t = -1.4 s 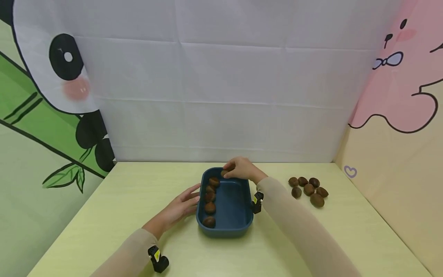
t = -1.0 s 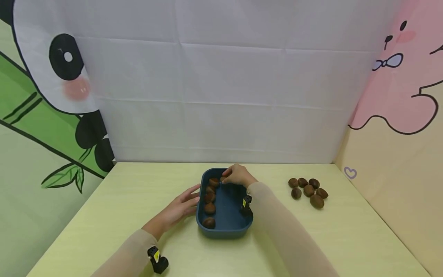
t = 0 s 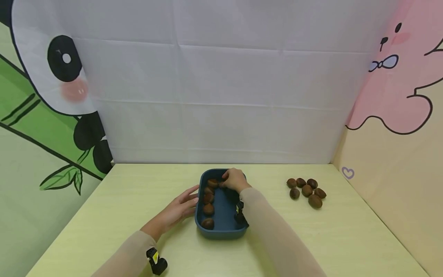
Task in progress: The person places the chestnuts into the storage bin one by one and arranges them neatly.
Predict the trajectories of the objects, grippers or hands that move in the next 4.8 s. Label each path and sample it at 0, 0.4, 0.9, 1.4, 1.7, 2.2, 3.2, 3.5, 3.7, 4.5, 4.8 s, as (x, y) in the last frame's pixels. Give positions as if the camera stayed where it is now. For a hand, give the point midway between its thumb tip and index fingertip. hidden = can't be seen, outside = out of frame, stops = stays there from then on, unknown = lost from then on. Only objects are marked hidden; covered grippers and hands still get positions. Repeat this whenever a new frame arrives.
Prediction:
dark brown chestnut: (294, 194) (294, 194) (294, 194) (294, 194) (294, 194) (294, 192) (293, 195) (293, 195) (292, 195) (257, 174) (240, 171)
right hand: (216, 181) (216, 174) (233, 172) (268, 179) (282, 187) (284, 193) (282, 197) (282, 198) (281, 196) (247, 174) (231, 172)

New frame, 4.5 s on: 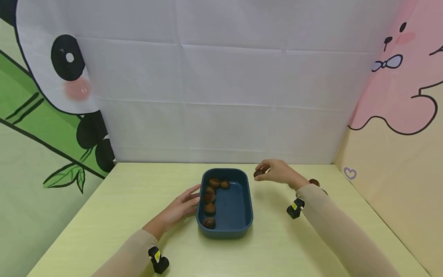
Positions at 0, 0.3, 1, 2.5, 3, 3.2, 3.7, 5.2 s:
dark brown chestnut: (259, 174) (241, 171) (223, 181) (224, 191) stops
right hand: (249, 174) (232, 172) (213, 180) (217, 186) (225, 171) (236, 168) (268, 170) (284, 182)

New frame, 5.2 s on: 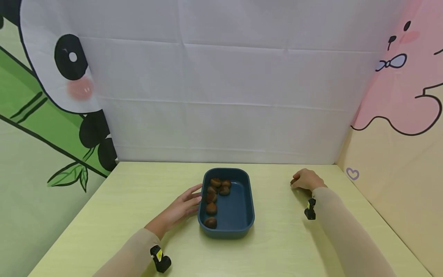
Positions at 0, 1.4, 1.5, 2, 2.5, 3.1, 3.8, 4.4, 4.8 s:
round brown chestnut: (293, 183) (268, 174) (263, 175) (238, 188) (225, 196) stops
right hand: (286, 181) (259, 173) (254, 175) (228, 188) (217, 196) (216, 198) (218, 196) (230, 185) (246, 184)

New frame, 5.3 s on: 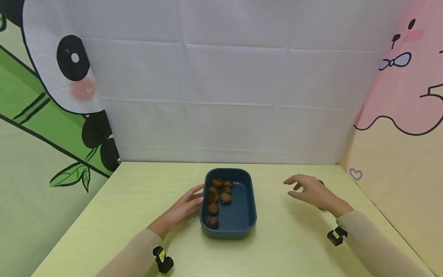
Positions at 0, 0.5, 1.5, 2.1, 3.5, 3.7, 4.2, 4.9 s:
large brown chestnut: (320, 203) (320, 203) (321, 203) (299, 193) (227, 202) (225, 206) stops
right hand: (280, 189) (310, 198) (311, 201) (290, 192) (219, 203) stops

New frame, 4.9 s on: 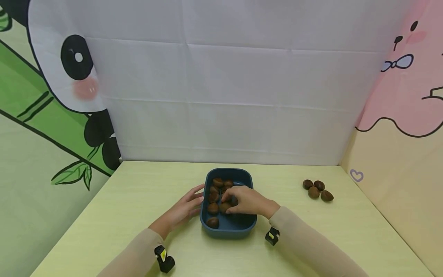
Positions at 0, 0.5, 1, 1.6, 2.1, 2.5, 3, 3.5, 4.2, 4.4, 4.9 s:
plump brown chestnut: (314, 192) (314, 192) (314, 192) (314, 192) (312, 191) (311, 193) (308, 190) (289, 184) (251, 192) (243, 197) (228, 214)
right hand: (219, 205) (230, 193) (260, 186) (299, 184) (304, 188) (302, 191) (298, 189) (279, 183) (242, 193) (234, 199) (220, 215)

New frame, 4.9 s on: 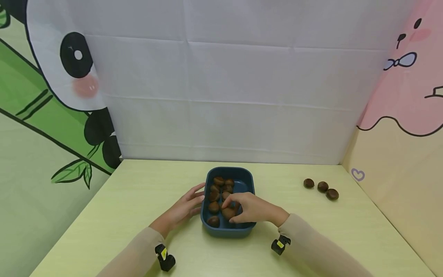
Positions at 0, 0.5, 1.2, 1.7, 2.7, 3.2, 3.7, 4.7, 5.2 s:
pointed brown chestnut: (332, 195) (332, 195) (332, 195) (332, 195) (332, 195) (332, 195) (333, 194) (315, 181) (287, 177)
right hand: (220, 214) (219, 220) (218, 220) (226, 206) (294, 183) (317, 188) (321, 192) (302, 180) (276, 178)

